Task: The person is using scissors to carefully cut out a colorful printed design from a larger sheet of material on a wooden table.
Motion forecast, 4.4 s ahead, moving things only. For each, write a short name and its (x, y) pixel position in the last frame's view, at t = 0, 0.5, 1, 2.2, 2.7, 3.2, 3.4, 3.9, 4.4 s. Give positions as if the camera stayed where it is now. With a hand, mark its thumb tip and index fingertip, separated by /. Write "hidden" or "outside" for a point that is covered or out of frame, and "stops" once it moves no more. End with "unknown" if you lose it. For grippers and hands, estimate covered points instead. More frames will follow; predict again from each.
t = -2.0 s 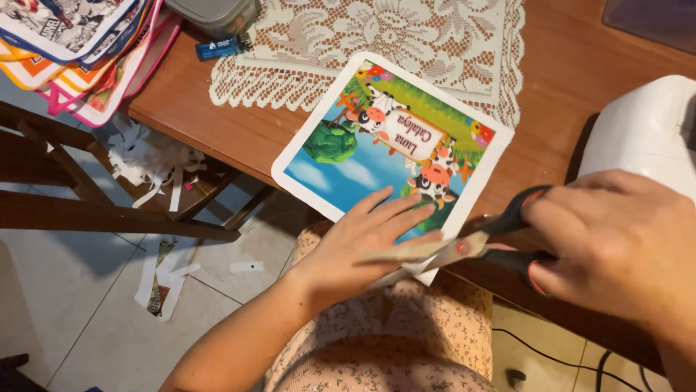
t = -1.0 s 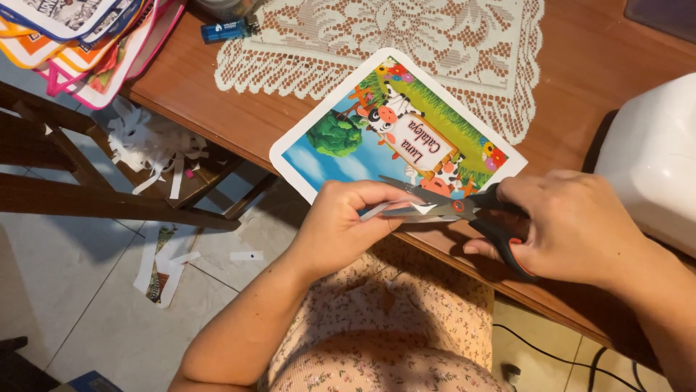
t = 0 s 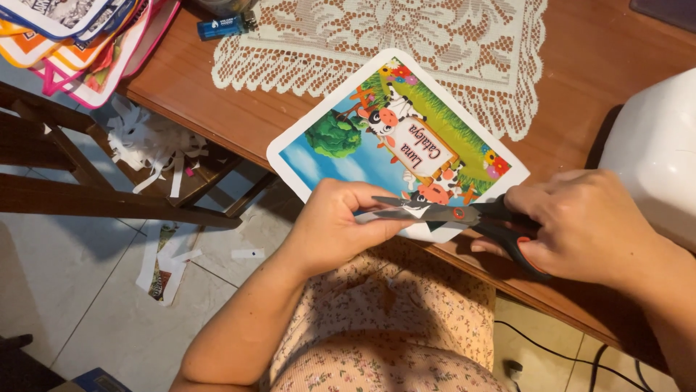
black and red scissors: (458, 215) (463, 208) (459, 215) (510, 192) (598, 137) (477, 200) (469, 206) (466, 208) (469, 212)
left hand: (409, 223)/(413, 213) (399, 215)/(398, 212) (412, 224)/(404, 226) (436, 253)/(446, 179) (428, 247)/(447, 243) (406, 209)/(420, 197) (423, 213)/(428, 202) (426, 218)/(423, 211) (424, 226)/(424, 217)
right hand: (484, 247)/(527, 226) (489, 238)/(533, 221) (533, 232)/(538, 221) (569, 196)/(594, 162) (571, 180)/(637, 179) (486, 252)/(524, 212) (482, 258)/(512, 217) (480, 254)/(526, 226) (506, 237)/(534, 225)

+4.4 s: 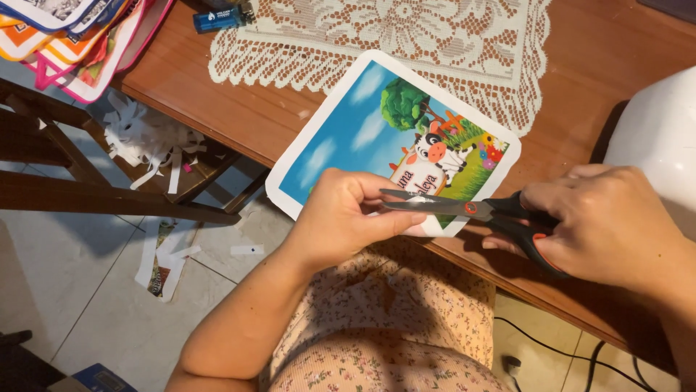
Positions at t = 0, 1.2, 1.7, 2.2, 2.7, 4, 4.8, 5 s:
cow-print fabric square: (391, 148) (396, 159) (399, 163) (397, 127) (408, 150) (428, 175) (425, 192) (428, 191)
black and red scissors: (470, 208) (484, 215) (479, 314) (591, 183) (568, 142) (547, 142) (484, 210) (479, 214)
left hand: (424, 222)/(424, 213) (421, 227)/(417, 222) (408, 207)/(407, 185) (448, 232)/(471, 172) (432, 242)/(447, 240) (456, 212)/(449, 208) (434, 212)/(438, 206) (441, 214)/(436, 215)
right hand: (507, 233)/(535, 221) (544, 222)/(565, 221) (572, 328)/(558, 284) (657, 233)/outside (566, 199)/(630, 205) (481, 227)/(502, 212) (507, 267)/(534, 226) (500, 265)/(531, 232)

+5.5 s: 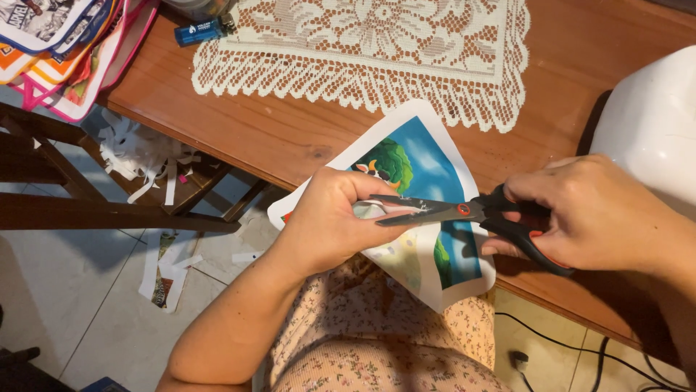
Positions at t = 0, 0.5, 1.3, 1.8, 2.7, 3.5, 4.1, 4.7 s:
cow-print fabric square: (407, 196) (406, 195) (406, 196) (407, 196) (415, 177) (392, 123) stops
black and red scissors: (463, 209) (465, 207) (464, 209) (465, 206) (490, 285) (488, 23) (473, 28) (480, 32)
blue lighter: (201, 32) (201, 32) (201, 32) (201, 32) (201, 32) (200, 25) (210, 38) (211, 45)
left hand: (416, 226)/(416, 209) (411, 219)/(408, 216) (419, 223)/(408, 231) (420, 222)/(404, 232) (441, 298)/(455, 239) (200, 34)/(183, 16) (197, 54)/(195, 34) outside
right hand: (490, 251)/(516, 224) (492, 248)/(530, 221) (495, 244)/(531, 220) (497, 249)/(525, 215) (579, 259)/(569, 236) (511, 52)/(540, 46) (514, 64)/(518, 68) (412, 112)/(418, 99)

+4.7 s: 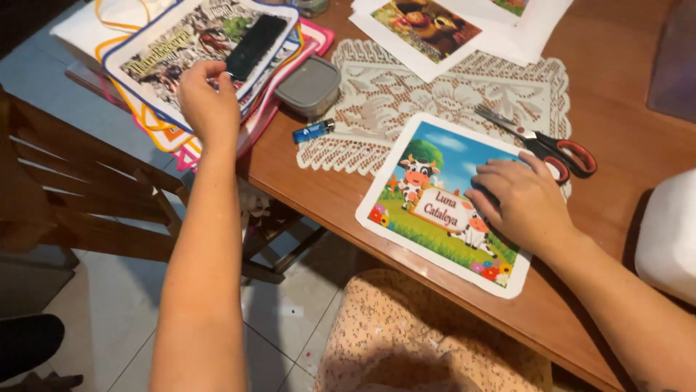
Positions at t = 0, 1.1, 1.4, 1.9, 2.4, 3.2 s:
black smartphone: (256, 46) (256, 46) (256, 46) (267, 38) (264, 33) (253, 41)
left hand: (227, 79)/(224, 72) (386, 168)/(391, 153) (355, 153)/(357, 148) (272, 54)/(254, 36) (275, 46)/(238, 14) (262, 64)/(211, 6)

